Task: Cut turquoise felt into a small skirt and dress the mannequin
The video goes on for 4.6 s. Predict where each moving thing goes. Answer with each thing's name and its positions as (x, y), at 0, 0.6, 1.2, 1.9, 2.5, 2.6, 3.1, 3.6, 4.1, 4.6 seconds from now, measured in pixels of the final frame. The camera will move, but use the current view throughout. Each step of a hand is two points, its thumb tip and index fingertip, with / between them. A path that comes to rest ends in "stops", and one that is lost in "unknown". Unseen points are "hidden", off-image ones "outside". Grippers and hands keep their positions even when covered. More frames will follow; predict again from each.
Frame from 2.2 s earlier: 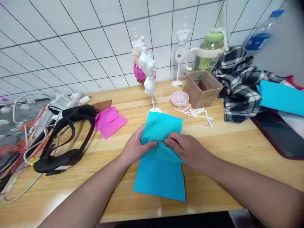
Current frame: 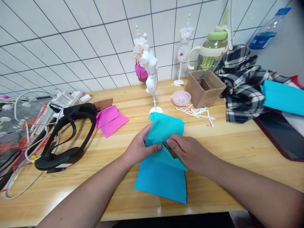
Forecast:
black thread snips: (171, 150) (170, 151) (171, 154) (171, 148) (172, 151) (172, 151) (172, 151) (164, 143) (163, 144) (162, 144)
left hand: (164, 146)/(158, 122) (164, 146)/(158, 122) (165, 150)/(163, 124) (156, 136)/(158, 125) (160, 144)/(159, 123) (160, 143)/(158, 122) (160, 143)/(158, 121) (161, 145)/(159, 122) (162, 147)/(160, 123) (163, 149)/(161, 123)

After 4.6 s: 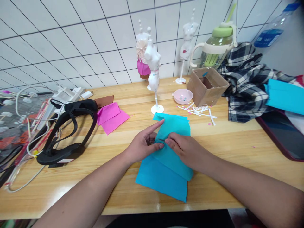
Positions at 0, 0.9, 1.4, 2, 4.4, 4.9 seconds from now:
turquoise felt piece: (166, 156) (166, 158) (166, 158) (173, 136) (162, 133) (162, 128)
black thread snips: (162, 142) (162, 144) (161, 144) (184, 133) (169, 135) (168, 134)
large turquoise felt offcut: hidden hidden hidden (165, 177) (114, 115) (114, 115)
left hand: (164, 146)/(163, 121) (164, 148)/(165, 121) (165, 148)/(165, 122) (162, 168)/(167, 147) unknown
right hand: (165, 140)/(170, 147) (164, 142)/(169, 149) (164, 143)/(169, 150) (182, 135)/(181, 128) (174, 137)/(168, 132) (174, 135)/(168, 132)

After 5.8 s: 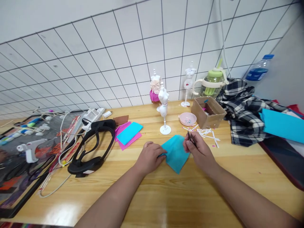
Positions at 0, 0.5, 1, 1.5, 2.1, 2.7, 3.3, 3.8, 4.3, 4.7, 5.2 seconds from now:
turquoise felt piece: (175, 153) (166, 155) (169, 153) (170, 157) (171, 155) (169, 152) (167, 150) (167, 152) (170, 154) (170, 161) (174, 168)
black thread snips: (192, 139) (192, 144) (190, 145) (189, 142) (195, 143) (187, 146) (189, 146) (192, 146) (188, 143) (189, 152) (188, 152)
left hand: (165, 157)/(167, 154) (153, 146)/(155, 146) (155, 147)/(155, 143) (155, 148)/(156, 141) (161, 154)/(165, 148) (161, 153)/(160, 151) (159, 151)/(160, 145) (152, 150)/(154, 150) (153, 157)/(160, 157) (165, 162)/(161, 142) (172, 181)/(165, 180)
right hand: (186, 142)/(185, 142) (189, 156)/(184, 147) (182, 150)/(180, 143) (182, 143)/(181, 144) (185, 145)/(187, 144) (179, 152)/(178, 148) (180, 150)/(182, 150) (183, 150)/(183, 146) (182, 147)/(182, 144) (182, 157)/(180, 148) (178, 154)/(180, 149)

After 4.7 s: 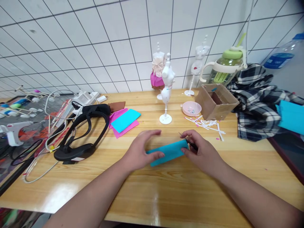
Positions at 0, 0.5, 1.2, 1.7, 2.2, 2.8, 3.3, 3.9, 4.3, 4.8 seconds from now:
turquoise felt piece: (169, 153) (173, 160) (173, 150) (162, 138) (163, 140) (163, 139) (164, 139) (165, 142) stops
black thread snips: (191, 144) (190, 143) (194, 140) (186, 142) (172, 152) stops
left hand: (163, 153)/(160, 131) (170, 173)/(162, 171) (174, 164)/(166, 165) (167, 151)/(164, 151) (167, 148)/(164, 150) (167, 147)/(163, 151) (168, 147)/(163, 151) (169, 152)/(167, 155) stops
right hand: (183, 149)/(181, 139) (179, 146)/(181, 140) (179, 144)/(187, 138) (188, 136)/(180, 144) (174, 152)/(173, 159) (173, 154)/(173, 159) (173, 153)/(174, 160) (171, 154)/(168, 158) stops

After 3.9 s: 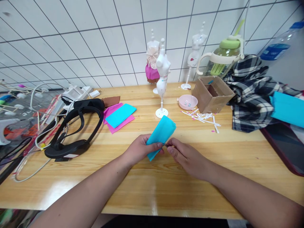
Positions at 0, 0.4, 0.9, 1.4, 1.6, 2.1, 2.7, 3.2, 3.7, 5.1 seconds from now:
left hand: (165, 146)/(162, 148) (165, 145)/(162, 148) (165, 145)/(162, 148) (165, 146)/(162, 148) (165, 148)/(163, 151) (162, 143)/(163, 140) (164, 146)/(165, 144) (164, 147)/(164, 145) stops
right hand: (167, 148)/(164, 152) (166, 147)/(164, 152) (165, 147)/(163, 151) (166, 146)/(163, 152) (166, 146)/(162, 151) (166, 145)/(161, 144) (165, 147)/(161, 147) (166, 147)/(162, 148) stops

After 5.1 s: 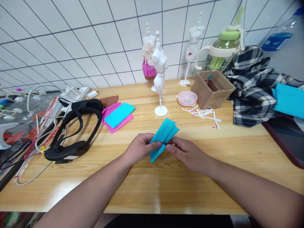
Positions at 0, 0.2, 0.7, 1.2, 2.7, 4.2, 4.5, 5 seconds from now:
turquoise felt piece: (163, 138) (164, 139) (163, 137) (163, 138) (165, 142) (164, 145) (164, 145) (156, 146)
black thread snips: (167, 144) (167, 144) (167, 142) (167, 142) (166, 145) (164, 145) (163, 144) (190, 140)
left hand: (164, 144)/(164, 145) (164, 145)/(165, 145) (163, 141)/(164, 144) (163, 142)/(165, 145) (165, 147)/(165, 151) (165, 147)/(164, 154) (165, 148)/(163, 155) (158, 136)/(161, 129)
right hand: (166, 145)/(164, 148) (166, 145)/(161, 147) (166, 144)/(164, 147) (166, 145)/(163, 148) (164, 146)/(163, 151) (164, 147)/(163, 151) (163, 147)/(162, 152) (180, 146)/(187, 148)

